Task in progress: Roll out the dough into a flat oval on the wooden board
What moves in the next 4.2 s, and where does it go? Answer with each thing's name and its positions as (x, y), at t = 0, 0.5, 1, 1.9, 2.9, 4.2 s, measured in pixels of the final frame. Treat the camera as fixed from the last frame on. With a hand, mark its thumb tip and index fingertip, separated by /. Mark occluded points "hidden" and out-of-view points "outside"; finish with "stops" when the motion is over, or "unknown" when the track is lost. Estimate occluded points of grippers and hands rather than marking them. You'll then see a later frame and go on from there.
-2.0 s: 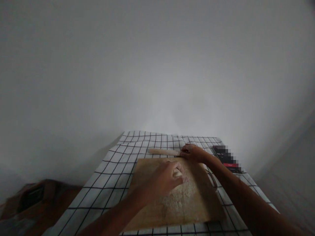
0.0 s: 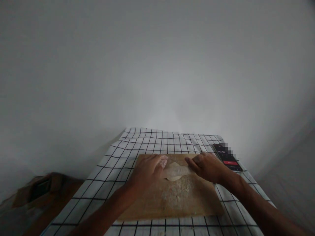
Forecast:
wooden rolling pin: (178, 170) (177, 171) (176, 180) (179, 189) (180, 189) (181, 184)
left hand: (166, 160)/(169, 158) (164, 163)/(167, 156) (163, 177)/(167, 161) (165, 178)/(169, 161) (165, 180)/(169, 163) (168, 186)/(168, 164)
right hand: (187, 159)/(196, 170) (188, 163)/(193, 172) (192, 180)/(193, 185) (196, 181)/(196, 187) (196, 181)/(197, 189) (196, 175)/(197, 182)

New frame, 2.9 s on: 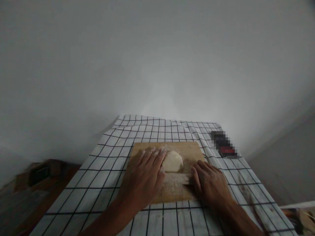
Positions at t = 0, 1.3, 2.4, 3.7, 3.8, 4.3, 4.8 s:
wooden rolling pin: (177, 178) (178, 174) (180, 168) (179, 176) (178, 170) (180, 172) (179, 175)
left hand: (162, 169)/(166, 152) (165, 175)/(165, 153) (168, 174)/(169, 153) (167, 185)/(169, 163) (168, 177)/(168, 156) (167, 173)/(167, 152) (166, 177)/(168, 156)
right hand: (193, 169)/(194, 177) (193, 163)/(193, 169) (194, 158)/(193, 162) (196, 177)/(192, 161) (192, 160)/(187, 148) (196, 170)/(189, 157) (194, 172)/(190, 157)

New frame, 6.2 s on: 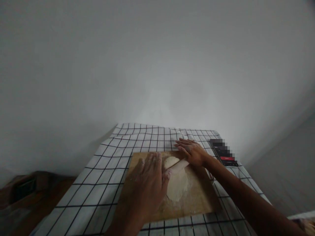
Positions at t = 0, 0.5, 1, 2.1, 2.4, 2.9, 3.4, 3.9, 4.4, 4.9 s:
wooden rolling pin: (176, 168) (186, 190) (177, 169) (176, 168) (183, 177) (179, 175) (180, 168) (182, 177) (179, 163) (187, 187)
left hand: (168, 175)/(161, 156) (174, 209)/(177, 182) (170, 173)/(165, 155) (169, 177)/(164, 158) (176, 187)/(173, 164) (173, 190)/(172, 168) (174, 177)/(170, 157) (176, 195)/(176, 175) (173, 173)/(170, 155) (175, 198)/(177, 177)
right hand: (181, 149)/(175, 147) (203, 194)/(199, 171) (184, 152)/(177, 147) (178, 148)/(173, 144) (198, 171)/(190, 158) (187, 161)/(181, 150) (188, 154)/(182, 148) (196, 170)/(190, 155) (182, 145)/(177, 142) (214, 208)/(210, 187)

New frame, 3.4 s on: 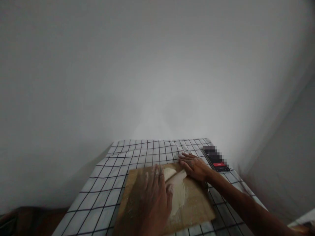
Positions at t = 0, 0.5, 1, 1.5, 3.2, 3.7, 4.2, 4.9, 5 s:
pale dough: (176, 191) (176, 191) (176, 191) (176, 191) hidden (176, 192) (179, 211) (179, 203) (179, 202)
wooden rolling pin: (176, 180) (178, 188) (175, 175) (183, 197) (206, 179) (217, 175) (219, 176) (205, 174) (204, 173)
left hand: (170, 189)/(165, 169) (174, 208)/(170, 186) (169, 185)/(165, 167) (172, 211)/(172, 188) unknown
right hand: (182, 164)/(177, 159) (190, 179)/(184, 165) (176, 156)/(172, 153) (210, 216)/(203, 193) (222, 200)/(216, 192) (225, 191)/(219, 187) (226, 189)/(220, 186) (208, 185)/(205, 187) (206, 185)/(204, 187)

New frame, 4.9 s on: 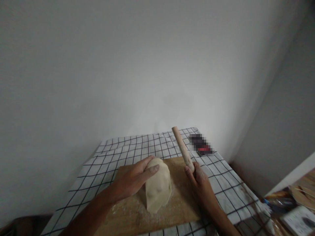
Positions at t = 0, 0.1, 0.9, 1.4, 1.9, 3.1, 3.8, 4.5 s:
pale dough: (157, 185) (157, 184) (143, 165) (160, 191) (159, 188) (157, 184) (160, 189) (166, 178)
wooden rolling pin: (187, 158) (185, 157) (186, 157) (186, 156) (186, 155) (177, 147) (175, 147) (180, 143)
right hand: (188, 168)/(187, 170) (187, 167)/(187, 170) (187, 167)/(188, 170) (187, 167)/(187, 169) (187, 168)/(187, 170) (180, 156)/(180, 159) (179, 156)/(180, 159) (182, 153)/(182, 157)

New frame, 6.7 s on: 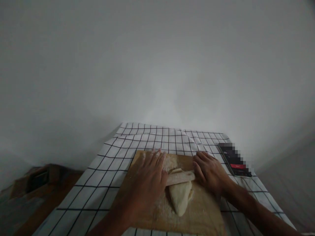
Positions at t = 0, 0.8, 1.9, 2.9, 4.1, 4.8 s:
wooden rolling pin: (179, 178) (183, 175) (178, 169) (181, 168) (183, 166) (170, 158)
left hand: (162, 172)/(167, 158) (169, 166)/(171, 152) (163, 165)/(167, 161) (166, 158)/(169, 148) (168, 159)/(172, 152) (157, 156)/(160, 151)
right hand: (195, 164)/(194, 167) (198, 161)/(192, 155) (189, 150)/(191, 157) (195, 155)/(189, 154) (198, 160)/(192, 159) (176, 137)/(174, 138)

